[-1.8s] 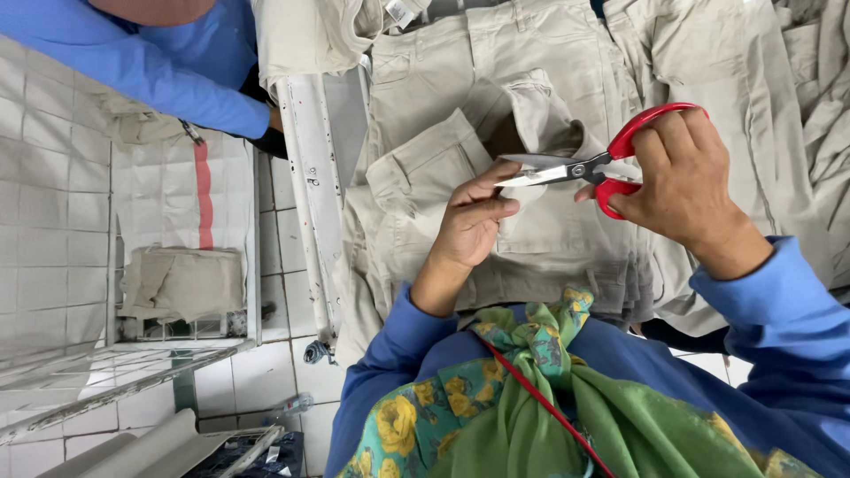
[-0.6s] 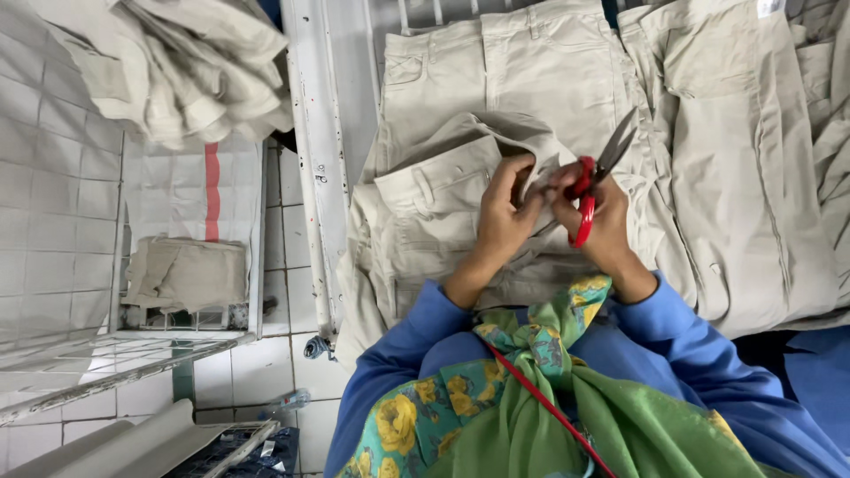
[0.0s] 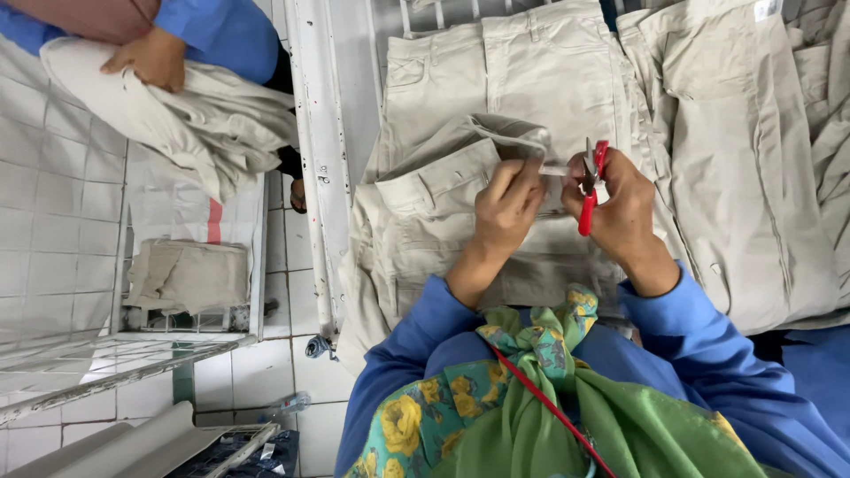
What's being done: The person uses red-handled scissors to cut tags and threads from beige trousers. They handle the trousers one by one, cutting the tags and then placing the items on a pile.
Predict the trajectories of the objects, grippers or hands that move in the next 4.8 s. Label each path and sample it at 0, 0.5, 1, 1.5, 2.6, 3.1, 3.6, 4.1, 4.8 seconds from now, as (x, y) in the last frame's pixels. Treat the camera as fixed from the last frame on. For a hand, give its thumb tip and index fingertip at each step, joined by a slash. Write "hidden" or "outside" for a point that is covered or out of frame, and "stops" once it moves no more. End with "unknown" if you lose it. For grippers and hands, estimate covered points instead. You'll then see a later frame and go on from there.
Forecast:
red-handled scissors: (592, 179) (645, 176) (637, 180) (633, 172) (544, 196) (574, 158) (619, 177) (592, 168) (523, 197)
beige trousers: (489, 199) (493, 212) (491, 216) (484, 216) (503, 233) (505, 231) (503, 230) (508, 229) (495, 229)
left hand: (536, 174)/(541, 160) (548, 212)/(573, 176) (545, 218)/(561, 193) (548, 229)/(570, 192) (501, 193)/(489, 173) (526, 214)/(530, 198) (514, 206)/(517, 162) (525, 221)/(520, 181) (468, 233)/(456, 210)
right hand: (573, 176)/(579, 171) (600, 203)/(618, 159) (617, 201)/(678, 169) (604, 204)/(619, 171) (512, 202)/(527, 192) (533, 194)/(538, 177) (590, 211)/(628, 147) (571, 191)/(620, 152) (492, 214)/(492, 204)

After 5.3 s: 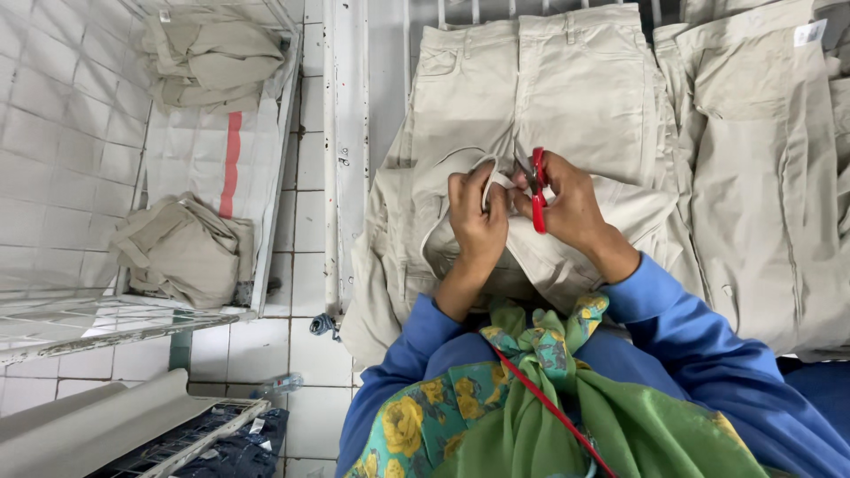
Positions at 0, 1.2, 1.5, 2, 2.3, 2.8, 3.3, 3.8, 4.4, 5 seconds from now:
red-handled scissors: (535, 183) (583, 165) (596, 166) (541, 182) (530, 254) (515, 185) (538, 142) (586, 162) (587, 156) (573, 285)
beige trousers: (525, 232) (527, 228) (530, 226) (511, 224) (518, 226) (515, 236) (519, 239) (532, 234) (533, 236) (534, 201)
left hand: (492, 179)/(491, 161) (511, 205)/(513, 175) (512, 205)/(514, 171) (472, 252)/(468, 241) (466, 185)/(469, 207) (473, 181)/(467, 165) (498, 218)/(504, 201) (493, 197)/(510, 169) (502, 199)/(521, 166) (462, 105)/(462, 102)
right hand: (511, 195)/(525, 180) (563, 195)/(612, 148) (571, 174)/(626, 164) (515, 198)/(525, 184) (505, 282)/(503, 257) (498, 189)/(507, 178) (513, 180)/(514, 166) (563, 195)/(611, 143) (582, 155)/(624, 144) (576, 298)/(584, 289)

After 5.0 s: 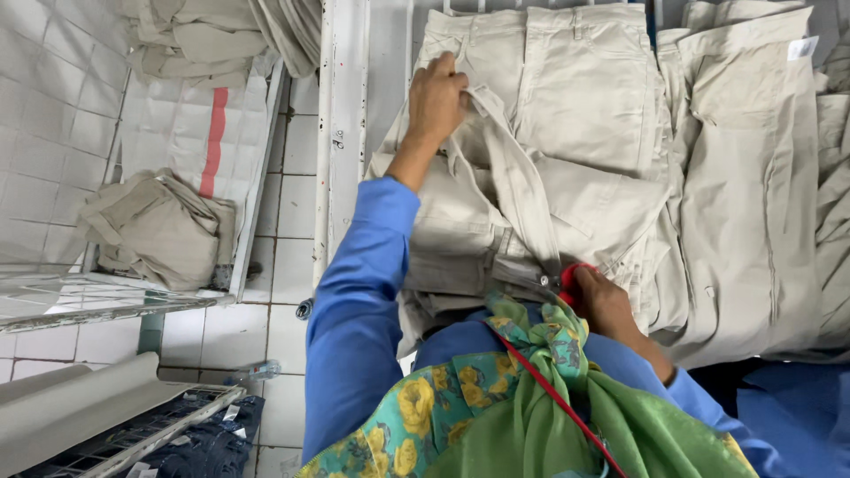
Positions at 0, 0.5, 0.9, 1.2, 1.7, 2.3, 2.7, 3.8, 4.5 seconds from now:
red-handled scissors: (560, 283) (795, 95) (633, 316) (650, 230) (638, 98) (681, 168) (700, 156) (583, 158) (597, 163)
beige trousers: (525, 199) (562, 112) (528, 255) (520, 256) stops
beige trousers: (551, 77) (551, 77) (551, 77) (551, 77) (551, 77) (590, 19) outside (565, 91) (532, 99)
right hand: (563, 296)/(571, 288) (759, 134)/(775, 118) (626, 336)/(618, 318) (619, 253)/(624, 245) (634, 107)/(651, 114) (679, 178)/(687, 173) (689, 170)/(697, 164) (556, 172)/(579, 151) (568, 180)/(630, 165)

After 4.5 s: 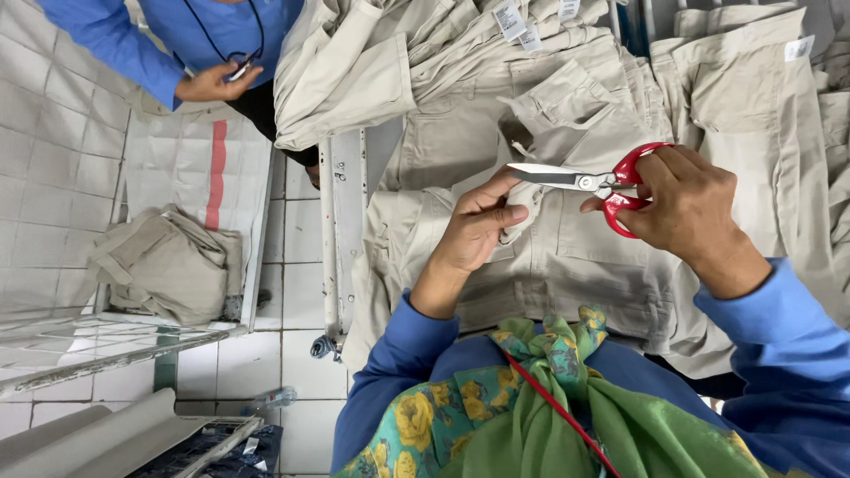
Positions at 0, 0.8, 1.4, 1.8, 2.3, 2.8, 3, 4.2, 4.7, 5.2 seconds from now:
red-handled scissors: (608, 183) (571, 189) (586, 137) (624, 174) (670, 189) (626, 188) (622, 187) (556, 209) (622, 195) (647, 190)
beige trousers: (545, 146) (538, 148) (530, 147) (529, 177) (519, 193) (507, 199) (502, 202) (509, 213) (512, 220) (513, 220)
left hand: (524, 210)/(535, 172) (485, 122)/(481, 103) (537, 120)/(553, 107) (573, 175)/(591, 171) (556, 181)/(578, 156) (543, 203)/(551, 184) (533, 225)/(541, 207) (528, 195)/(533, 183) (557, 213)/(572, 186) (552, 228)/(562, 200)
right hand: (580, 202)/(643, 184) (563, 195)/(577, 196) (555, 143)/(572, 135) (593, 174)/(607, 170) (638, 224)/(695, 174) (597, 201)/(663, 182) (585, 218)/(623, 195) (539, 219)/(552, 206) (586, 211)/(600, 184) (624, 212)/(687, 176)

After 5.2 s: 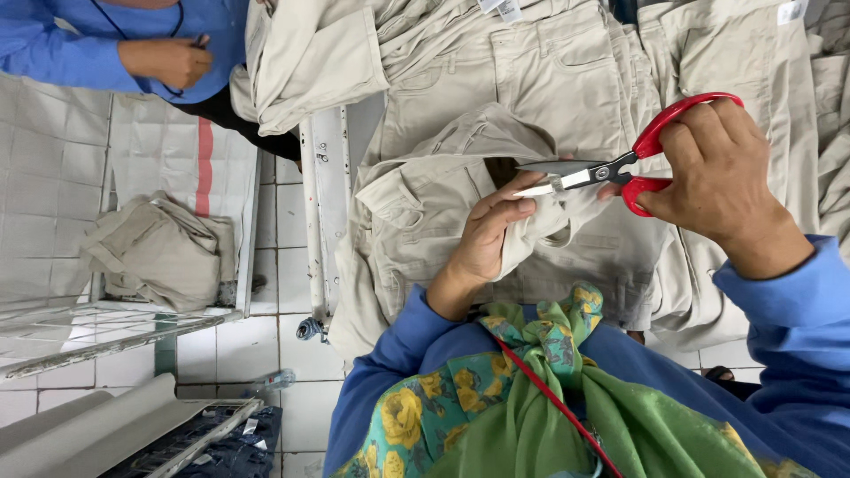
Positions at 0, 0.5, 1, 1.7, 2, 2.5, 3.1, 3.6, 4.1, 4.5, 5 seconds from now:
red-handled scissors: (624, 165) (623, 166) (510, 231) (550, 162) (580, 167) (594, 164) (531, 183) (545, 212) (547, 179) (516, 188) (570, 167)
beige trousers: (491, 199) (482, 196) (487, 190) (490, 212) (502, 216) (501, 216) (481, 214) (492, 206) (484, 212) (489, 216) (495, 212)
left hand: (529, 206)/(538, 177) (526, 211)/(543, 174) (476, 160)/(446, 143) (503, 182)/(514, 175) (526, 194)/(528, 166) (525, 209)/(521, 172) (496, 259)/(491, 216) (460, 189)/(432, 158) (470, 186)/(465, 170) (477, 182)/(481, 178) (482, 182)/(489, 154)
right hand: (600, 188)/(664, 149) (584, 200)/(625, 169) (490, 254)/(488, 234) (532, 170)/(539, 161) (547, 180)/(554, 158) (569, 194)/(621, 145) (503, 203)/(514, 174) (502, 224)/(524, 202) (498, 190)/(511, 178) (504, 185)/(518, 174) (545, 197)/(572, 144)

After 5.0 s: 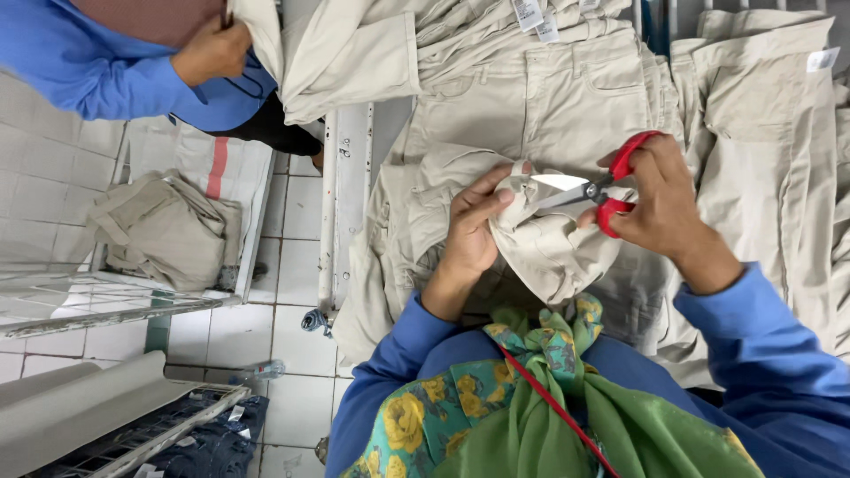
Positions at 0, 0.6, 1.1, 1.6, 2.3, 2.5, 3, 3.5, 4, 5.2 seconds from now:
red-handled scissors: (600, 187) (594, 178) (539, 183) (543, 180) (534, 155) (566, 173) (560, 165) (553, 295) (829, 52) (618, 104)
beige trousers: (521, 223) (521, 224) (500, 216) (515, 233) (513, 240) (515, 237) (518, 237) (530, 213) (578, 86) (527, 235)
left hand: (512, 192)/(521, 166) (516, 210)/(524, 181) (445, 239)/(434, 221) (466, 188)/(463, 171) (483, 206)/(490, 188) (475, 196)/(483, 155) (491, 206)/(491, 172) (447, 134)/(451, 117) unknown
right hand: (572, 214)/(604, 165) (569, 197)/(638, 179) (503, 206)/(518, 188) (498, 194)/(518, 183) (500, 188)/(506, 172) (540, 198)/(569, 152) (541, 182)/(591, 155) (569, 309)/(570, 298) (813, 83)/(828, 49) (615, 126)/(635, 117)

